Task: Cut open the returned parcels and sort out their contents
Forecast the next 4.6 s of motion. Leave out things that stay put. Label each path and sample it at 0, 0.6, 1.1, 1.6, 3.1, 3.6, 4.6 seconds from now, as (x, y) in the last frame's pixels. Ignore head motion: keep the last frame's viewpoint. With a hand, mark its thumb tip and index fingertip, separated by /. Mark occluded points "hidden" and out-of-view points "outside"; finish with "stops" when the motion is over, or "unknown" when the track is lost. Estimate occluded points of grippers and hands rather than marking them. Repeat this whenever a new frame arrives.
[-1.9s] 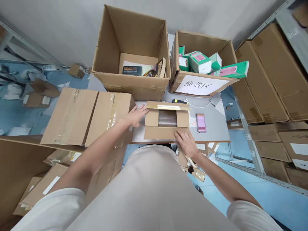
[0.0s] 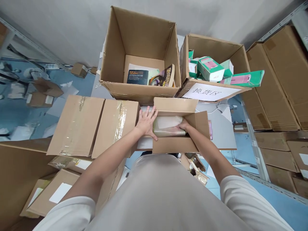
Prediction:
small cardboard parcel box: (175, 127) (176, 134) (208, 207) stops
green children's picture book: (170, 125) (188, 128) (189, 129) (185, 128) (237, 67) (220, 93) (196, 97)
white translucent wrapping sheet: (169, 125) (187, 131) (177, 143) (163, 147) (137, 151) stops
left hand: (157, 138)/(157, 110) (167, 141)/(171, 115) (162, 142)/(160, 132) (134, 137)/(137, 135) (184, 102)/(183, 89) (176, 124)/(176, 117) (157, 131)/(174, 123)
right hand: (174, 125)/(180, 121) (204, 125)/(205, 119) (200, 139)/(198, 124) (210, 131)/(203, 122) (242, 105)/(291, 60) (268, 90)/(255, 85) (261, 76)/(248, 80)

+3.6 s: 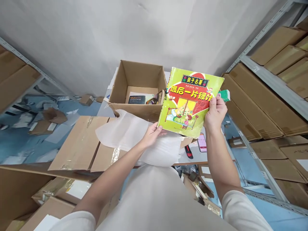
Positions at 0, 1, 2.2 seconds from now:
green children's picture book: (190, 103) (174, 105) (199, 118)
left hand: (164, 127)/(166, 124) (149, 130)/(163, 126) (166, 130)/(167, 128)
right hand: (214, 98)/(209, 96) (205, 90)/(203, 93) unknown

